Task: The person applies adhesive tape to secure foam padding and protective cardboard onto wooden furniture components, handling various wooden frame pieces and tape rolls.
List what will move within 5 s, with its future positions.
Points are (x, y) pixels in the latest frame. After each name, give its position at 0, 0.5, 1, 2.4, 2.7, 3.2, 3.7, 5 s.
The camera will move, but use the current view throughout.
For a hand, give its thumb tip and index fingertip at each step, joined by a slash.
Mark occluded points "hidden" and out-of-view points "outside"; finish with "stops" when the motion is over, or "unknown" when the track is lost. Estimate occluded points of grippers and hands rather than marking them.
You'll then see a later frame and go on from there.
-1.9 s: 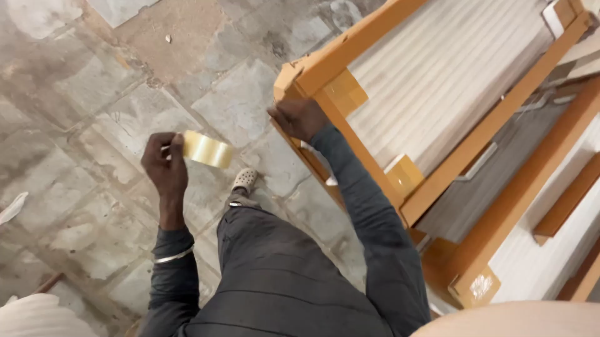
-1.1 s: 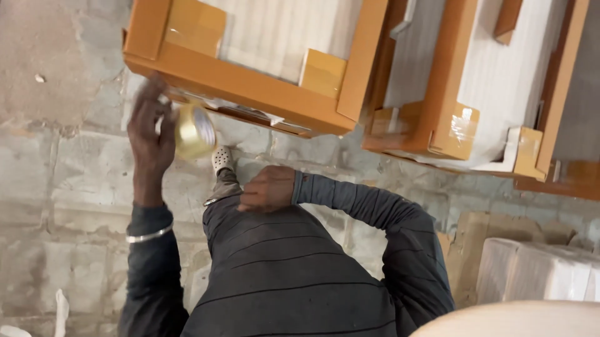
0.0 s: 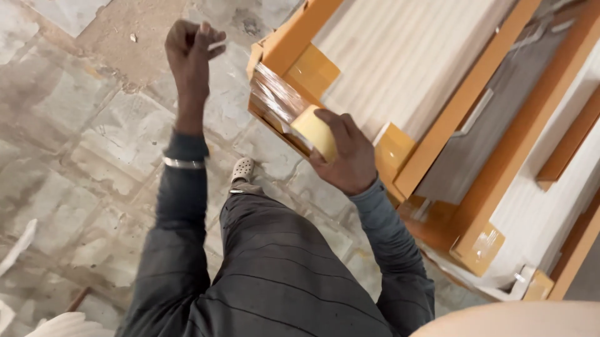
roll of clear yellowish tape: (317, 133) (295, 115) (295, 111) (390, 161) (420, 192) (404, 203) (420, 205) (361, 204)
left hand: (204, 24)/(204, 36) (254, 95)/(257, 99) (241, 91)/(241, 94) (266, 113)/(259, 61) (270, 104)/(270, 52) (274, 100)/(274, 46) (397, 211)/(408, 152) (371, 184)/(373, 174)
right hand: (316, 148)/(317, 112) (299, 122)/(296, 85) (299, 122)/(296, 86) (392, 172)/(403, 142) (413, 191)/(430, 177) (402, 205)/(419, 196) (417, 202)/(428, 194) (362, 184)/(364, 181)

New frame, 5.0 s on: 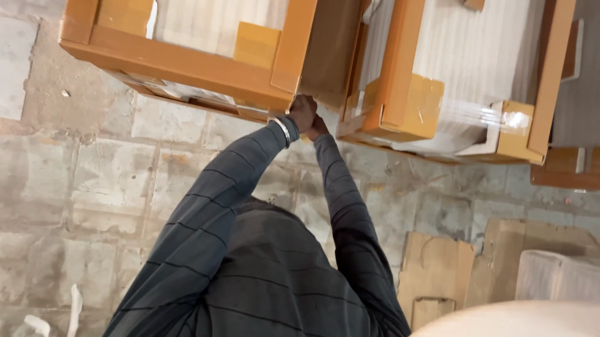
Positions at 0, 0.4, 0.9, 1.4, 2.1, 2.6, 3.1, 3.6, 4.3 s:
roll of clear yellowish tape: (306, 137) (310, 137) (316, 138) (288, 118) (296, 181) (279, 183) (270, 187) (200, 146) (194, 132)
left hand: (309, 111)/(307, 99) (313, 112)/(314, 102) (303, 107)/(307, 97) (286, 136)/(282, 134) (263, 130)/(264, 135) (295, 97)/(287, 104) (248, 170)/(243, 160) (191, 135)/(192, 131) (80, 85)/(86, 85)
right hand: (292, 116)/(298, 112) (299, 113)/(307, 108) (311, 139)/(310, 131) (288, 111)/(288, 106) (296, 172)/(297, 168) (277, 174)/(277, 169) (268, 180)/(266, 173) (193, 164)/(200, 113) (190, 168)/(185, 161)

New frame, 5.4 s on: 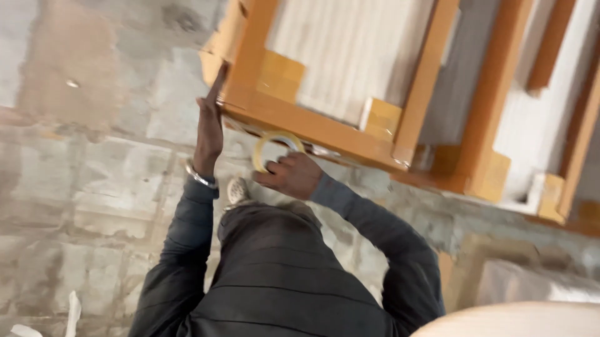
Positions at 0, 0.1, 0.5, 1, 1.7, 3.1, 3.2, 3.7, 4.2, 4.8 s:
roll of clear yellowish tape: (278, 154) (263, 151) (331, 185) (294, 108) (285, 44) (331, 50) (328, 57) (409, 101) (487, 159) (526, 125)
left hand: (204, 90)/(224, 60) (191, 96)/(208, 71) (72, 74)/(109, 41) (66, 65)/(25, 62) (257, 103)/(226, 83) (308, 74)/(313, 63) (309, 77)/(310, 72) (309, 102)/(300, 97) (339, 41)/(316, 36) (309, 118)/(301, 78)
right hand: (267, 182)/(259, 177) (255, 180)/(242, 174) (327, 211)/(311, 208) (283, 137)/(275, 133) (294, 83)/(297, 68) (317, 71)/(314, 59) (314, 72)/(313, 65) (405, 128)/(412, 121) (477, 158)/(478, 155) (502, 120)/(516, 106)

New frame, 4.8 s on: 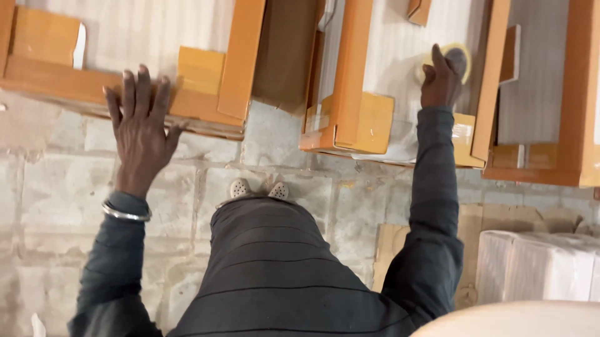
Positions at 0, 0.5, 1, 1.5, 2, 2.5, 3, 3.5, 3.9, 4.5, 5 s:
roll of clear yellowish tape: (447, 66) (301, 32) stops
short orange cardboard edge protector: (419, 12) (391, 12) (424, 30) (246, 68) (280, 109) (296, 159) (304, 148) (275, 142) (259, 124) (285, 127) (286, 124)
left hand: (190, 119)/(165, 77) (190, 133)/(168, 99) (196, 110)/(172, 79) (273, 98)/(269, 75) (272, 141)/(274, 128) (202, 55)/(181, 31) (207, 46)/(185, 23) (203, 56)/(186, 42) (263, 78)/(258, 45) (355, 78)/(357, 57) (352, 94)/(357, 69)
right hand: (427, 65)/(436, 46) (393, 20)/(393, 14) (444, 31)/(436, 32) (326, 198)/(323, 187) (290, 171)/(307, 145) (306, 180)/(294, 147) (317, 170)/(303, 139) (291, 165)/(277, 134) (310, 136)/(338, 122) (327, 139)/(363, 128) (335, 135)/(368, 129)

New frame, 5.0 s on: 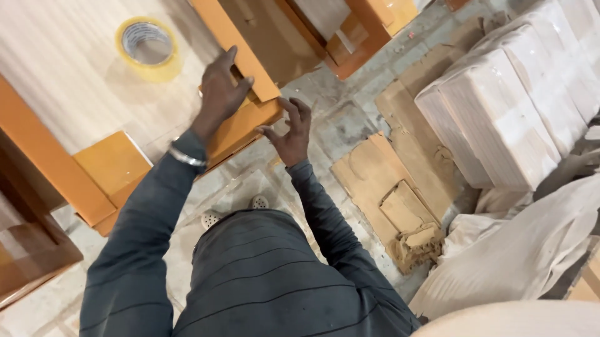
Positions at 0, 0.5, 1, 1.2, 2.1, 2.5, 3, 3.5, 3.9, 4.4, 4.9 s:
roll of clear yellowish tape: (149, 49) (149, 49) (149, 49) (149, 49) (149, 49) (149, 49) (152, 122) (186, 175) (158, 213) (129, 207) (190, 183)
short orange cardboard edge protector: (220, 145) (226, 172) (226, 170) (233, 170) (260, 159) (257, 156) (226, 155) stops
left hand: (245, 77)/(231, 49) (168, 221)/(84, 216) (157, 220)/(109, 238) (164, 229)/(139, 251) (174, 228)/(121, 211) (182, 232)/(125, 218) (123, 239)/(80, 228) (53, 286)/(61, 282) (145, 219)/(135, 219) (80, 285)/(70, 254) (56, 325)/(52, 291)
right hand: (261, 126)/(283, 98) (312, 89)/(294, 85) (283, 78)/(282, 85) (276, 79)/(288, 94) (305, 87)/(305, 83) (242, 75)/(244, 51) (171, 144)/(155, 135) (173, 206)/(162, 200) (120, 254)/(127, 243) (88, 252)/(100, 237) (149, 236)/(160, 205)

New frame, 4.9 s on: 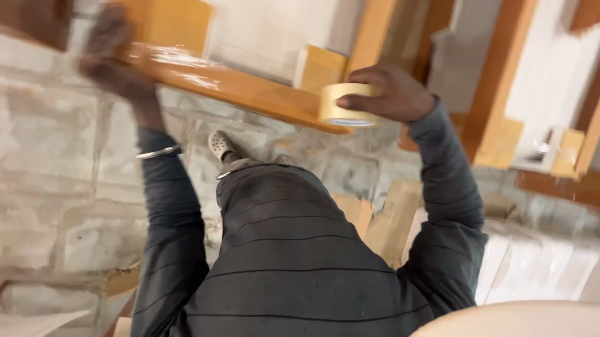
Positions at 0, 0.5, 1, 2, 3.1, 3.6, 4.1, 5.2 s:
roll of clear yellowish tape: (350, 105) (355, 116) (354, 97) hidden (300, 130) (354, 148) (355, 151) (267, 7)
left hand: (97, 54)/(127, 26) outside (349, 126)/(343, 62) (330, 84)/(328, 81) (320, 111)/(317, 106) (329, 104)/(335, 90) (326, 134)/(323, 126) outside
right hand: (335, 106)/(347, 96) (358, 110)/(358, 113) (351, 81)/(353, 92) (311, 87)/(310, 81) (296, 113)/(298, 106) (345, 139)/(343, 137) (344, 148)/(343, 142) (259, 62)/(256, 52)

